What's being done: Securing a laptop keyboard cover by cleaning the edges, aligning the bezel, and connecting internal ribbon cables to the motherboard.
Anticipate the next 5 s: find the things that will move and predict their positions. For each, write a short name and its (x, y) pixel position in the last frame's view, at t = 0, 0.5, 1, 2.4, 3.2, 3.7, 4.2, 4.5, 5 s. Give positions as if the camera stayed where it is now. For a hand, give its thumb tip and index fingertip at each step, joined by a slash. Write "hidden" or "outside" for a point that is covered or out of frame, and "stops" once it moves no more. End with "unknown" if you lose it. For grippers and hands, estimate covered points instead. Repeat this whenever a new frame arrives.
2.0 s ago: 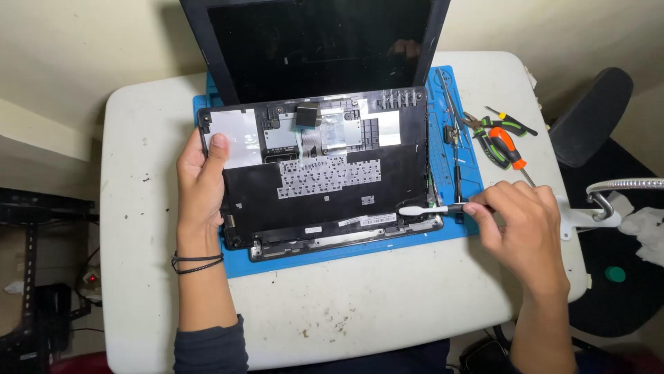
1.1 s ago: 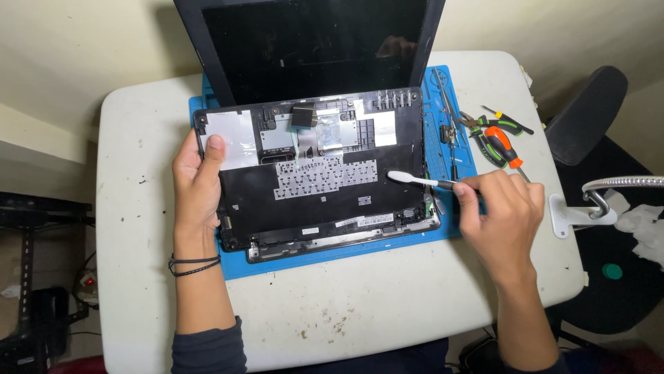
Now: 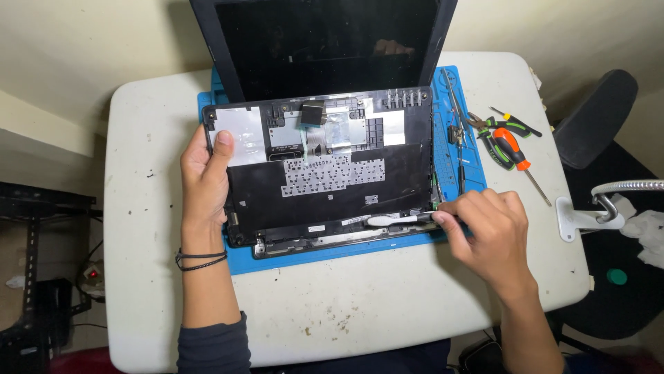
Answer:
white and black toothbrush: (413, 218) (398, 235) (386, 254) (356, 247) (456, 202) (457, 193) (464, 195) (443, 206) (433, 223)
left hand: (222, 127)/(229, 119) (222, 127)/(230, 120) (216, 124)/(227, 123) (219, 123)/(230, 123) (216, 128)/(227, 122) (219, 128)/(227, 128) (240, 138)/(228, 122) stops
right hand: (434, 214)/(442, 217) (421, 230)/(427, 233) (406, 244)/(413, 249) (376, 238)/(383, 239) (483, 190)/(493, 207) (488, 183)/(489, 197) (498, 185)/(501, 201) (466, 195)/(474, 206) (455, 208)/(463, 219)

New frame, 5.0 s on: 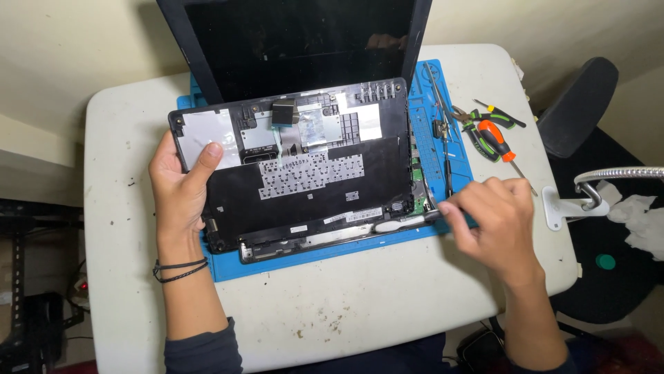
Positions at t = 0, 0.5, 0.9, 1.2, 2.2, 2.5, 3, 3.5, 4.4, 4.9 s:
black laptop keyboard cover: (300, 165) (300, 166) (298, 165) (300, 165) (301, 166) (307, 169) (321, 178) (333, 182) (327, 179) (327, 179)
white and black toothbrush: (420, 219) (446, 213) (455, 206) (446, 207) (456, 190) (443, 188) (444, 172) (433, 169) (429, 144) (414, 134)
left hand: (219, 139)/(203, 130) (218, 141)/(208, 127) (216, 142)/(206, 126) (217, 142)/(206, 126) (218, 141)/(208, 126) (228, 146)/(217, 130) (242, 142)/(223, 126) (237, 154)/(219, 134) (352, 203)/(348, 165) (349, 205)/(346, 167)
right hand: (440, 203)/(450, 213) (478, 193)/(486, 212) (486, 191)/(491, 211) (478, 190)/(485, 210) (487, 180)/(490, 197) (468, 182)/(478, 202) (465, 176)/(469, 188) (454, 176)/(457, 187) (445, 174)/(436, 154) (439, 157)/(422, 137)

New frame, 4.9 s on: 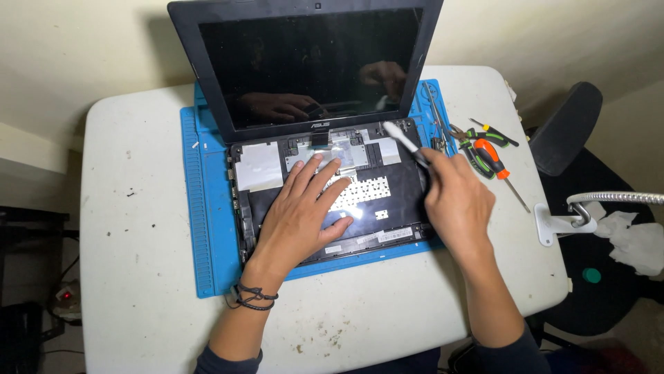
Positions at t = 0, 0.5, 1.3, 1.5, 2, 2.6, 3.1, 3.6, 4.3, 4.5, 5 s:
white and black toothbrush: (414, 150) (360, 151) (340, 136) (310, 144) (296, 135) (277, 156) (275, 163) (274, 165) (273, 140) (311, 139) (305, 154)
left hand: (350, 218)/(348, 181) (351, 218)/(347, 181) (359, 216)/(348, 186) (359, 216)/(349, 186) (350, 219)/(338, 196) (349, 218)/(337, 197) (350, 217)/(336, 195) (349, 217)/(336, 198) (349, 218)/(338, 194) stops
right hand: (438, 173)/(422, 153) (395, 175)/(368, 155) (373, 133)/(354, 132) (342, 135)/(330, 141) (328, 129)/(320, 135) (305, 141)/(300, 152) (309, 147)/(304, 159) (298, 148)/(297, 158) (299, 134)/(292, 138) (339, 133)/(331, 137) (333, 149)/(334, 156)

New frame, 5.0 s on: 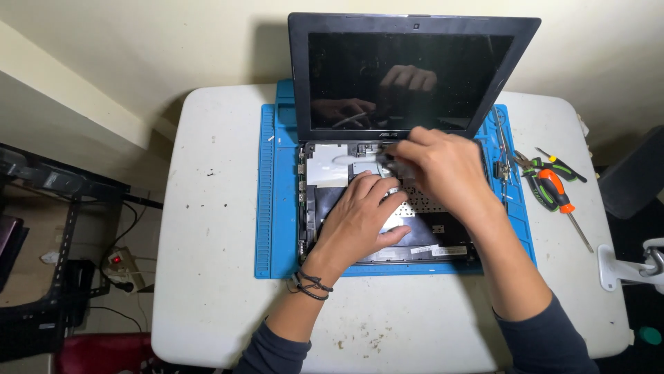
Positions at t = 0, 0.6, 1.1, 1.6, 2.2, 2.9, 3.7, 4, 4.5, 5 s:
white and black toothbrush: (375, 159) (410, 140) (405, 145) (430, 145) (490, 158) (479, 171) (499, 206) (497, 203) (503, 236) (499, 195)
right hand: (402, 158)/(402, 164) (448, 136)/(434, 143) (429, 139)/(428, 146) (453, 141)/(450, 146) (516, 168)/(508, 166) (506, 191)/(494, 182) (517, 229)/(513, 223) (511, 231)/(503, 209) (520, 268)/(509, 246) (518, 222)/(504, 204)

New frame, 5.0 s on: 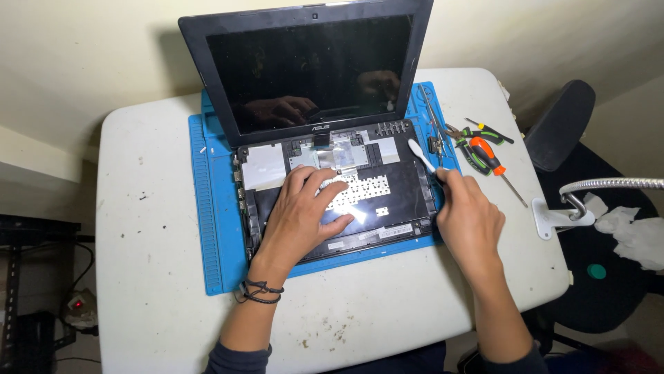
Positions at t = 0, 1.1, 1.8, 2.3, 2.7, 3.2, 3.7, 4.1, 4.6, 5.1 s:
black laptop keyboard cover: (333, 188) (333, 188) (333, 188) (333, 188) (333, 188) (332, 191) (328, 193) (342, 193) (365, 203) (382, 202)
white and black toothbrush: (433, 169) (330, 246) (468, 223) (473, 196) (459, 157) hidden hidden hidden hidden (420, 160)
left hand: (346, 216)/(345, 187) (308, 191)/(329, 177) (336, 210)/(334, 188) (336, 212)/(334, 193) (333, 212)/(334, 192) (261, 188)/(260, 175) (235, 188)/(230, 166) (231, 183)/(246, 169) (223, 208)/(254, 190) (235, 238)/(255, 211)
right hand: (453, 192)/(439, 177) (364, 238)/(352, 241) (503, 224)/(487, 229) (515, 211)/(494, 201) (485, 173)/(475, 168) (432, 168)/(433, 164) (418, 163)/(419, 164) (440, 157)/(431, 144) (454, 182)/(450, 160) (460, 178)/(456, 178)

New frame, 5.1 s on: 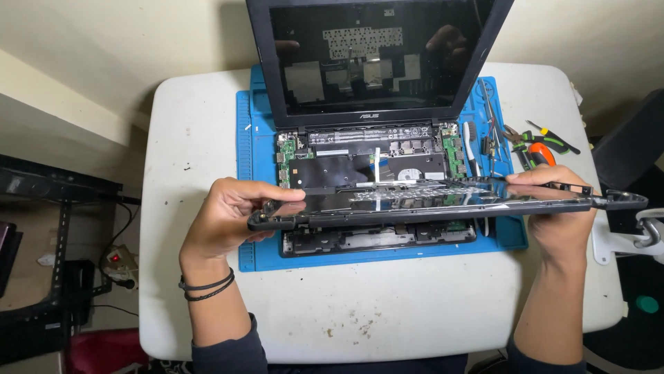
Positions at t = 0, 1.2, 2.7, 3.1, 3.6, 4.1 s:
black laptop keyboard cover: (431, 202) (424, 253) (420, 258) stops
left hand: (278, 220)/(297, 194) (263, 288)/(285, 258) (334, 304)/(349, 272) (343, 311)/(358, 252) (347, 305)/(358, 246) (350, 313)/(357, 244)
right hand: (515, 184)/(511, 185) (525, 252)/(497, 245) (516, 219)/(490, 232) (397, 228)/(393, 217) (371, 223)/(390, 207) (366, 224)/(386, 214)

